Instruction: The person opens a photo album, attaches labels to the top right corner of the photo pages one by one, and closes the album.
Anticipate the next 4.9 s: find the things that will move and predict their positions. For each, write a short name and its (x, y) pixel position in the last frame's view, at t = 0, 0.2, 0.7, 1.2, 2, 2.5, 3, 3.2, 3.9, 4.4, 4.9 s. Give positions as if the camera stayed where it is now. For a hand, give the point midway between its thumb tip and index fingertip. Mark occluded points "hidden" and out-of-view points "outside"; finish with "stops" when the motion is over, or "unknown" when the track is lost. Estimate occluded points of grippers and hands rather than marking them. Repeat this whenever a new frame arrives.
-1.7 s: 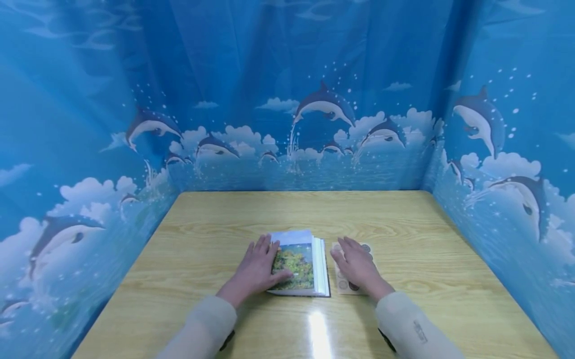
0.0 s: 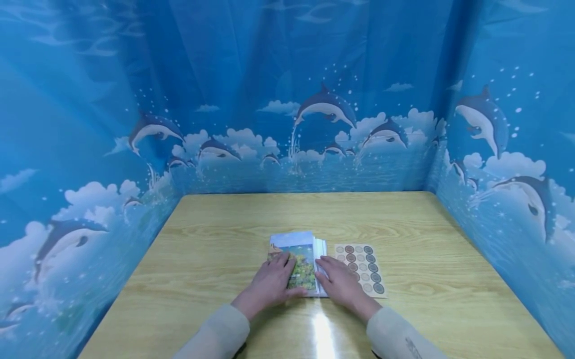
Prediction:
photo album: (299, 265) (299, 265) (298, 265) (297, 264) (293, 264) (284, 263) (274, 263) stops

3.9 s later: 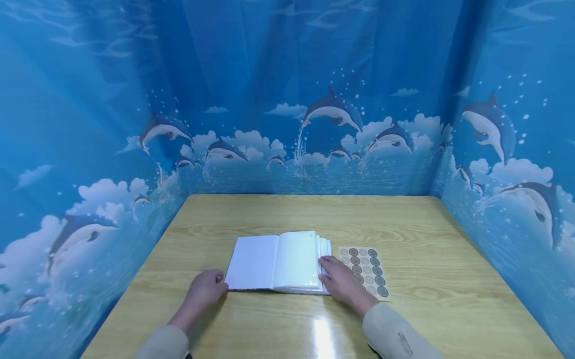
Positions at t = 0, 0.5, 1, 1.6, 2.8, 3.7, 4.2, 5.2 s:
left hand: (223, 282) (261, 264) (298, 273) (297, 275) (295, 276) (288, 274) (277, 265) (246, 260)

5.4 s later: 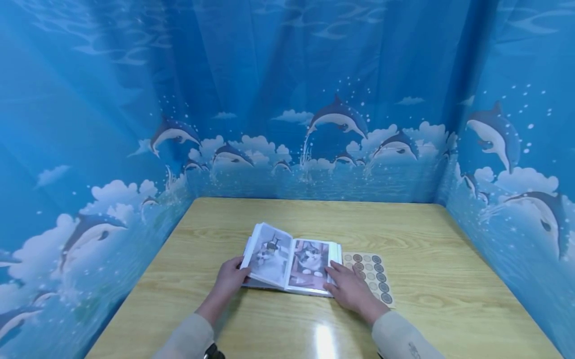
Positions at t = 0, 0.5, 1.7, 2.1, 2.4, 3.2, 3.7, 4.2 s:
photo album: (290, 263) (290, 265) (293, 267) (297, 270) stops
left hand: (248, 266) (244, 275) (247, 282) (250, 282) (254, 278) (285, 260) (323, 258) (351, 268)
right hand: (324, 277) (326, 277) (328, 278) (333, 280) (335, 280) (358, 268) (391, 264) (398, 272)

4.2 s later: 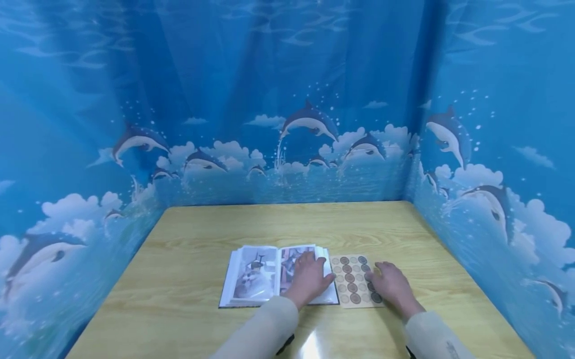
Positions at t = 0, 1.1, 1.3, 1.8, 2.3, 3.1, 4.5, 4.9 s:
sheet of round stickers: (358, 281) (359, 279) (358, 277) (357, 273) (358, 267) (356, 262) (352, 252) (353, 254)
round beige sticker: (344, 299) hidden hidden hidden hidden hidden (337, 272) (340, 275)
left hand: (328, 268) (340, 278) (340, 275) (340, 274) (340, 270) (334, 263) (333, 265) (334, 269)
right hand: (373, 268) (368, 273) (365, 270) (361, 265) (363, 259) (367, 255) (371, 251) (372, 252)

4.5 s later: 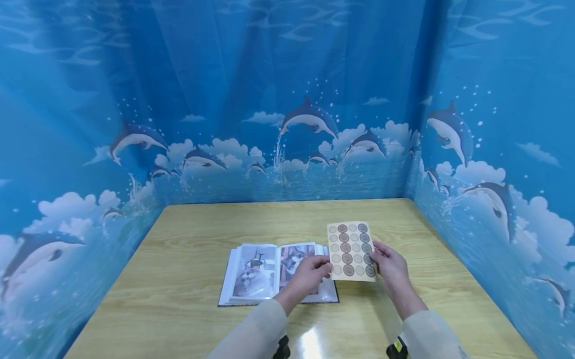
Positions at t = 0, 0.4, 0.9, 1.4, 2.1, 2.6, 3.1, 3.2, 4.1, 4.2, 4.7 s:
sheet of round stickers: (351, 251) (352, 253) (350, 254) (344, 252) (328, 249) (327, 247) (326, 241) stops
right hand: (371, 249) (372, 250) (371, 249) (371, 247) (339, 268) (336, 269) stops

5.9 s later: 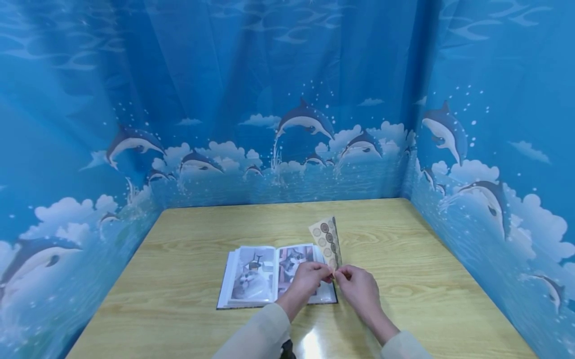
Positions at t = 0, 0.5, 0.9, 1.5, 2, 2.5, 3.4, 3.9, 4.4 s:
sheet of round stickers: (327, 242) (330, 246) (330, 249) (348, 269) stops
round beige sticker: (334, 274) (337, 272) (345, 270) (358, 263) (356, 264) (346, 261) (331, 255) (313, 251) (296, 246)
left hand: (332, 271) (333, 268) (331, 265) (337, 280) (332, 272) (314, 265) (273, 270) (263, 277) (259, 281)
right hand: (335, 275) (340, 273) (349, 272) (363, 265) (358, 266) (350, 264) (332, 260) (314, 252) (297, 245)

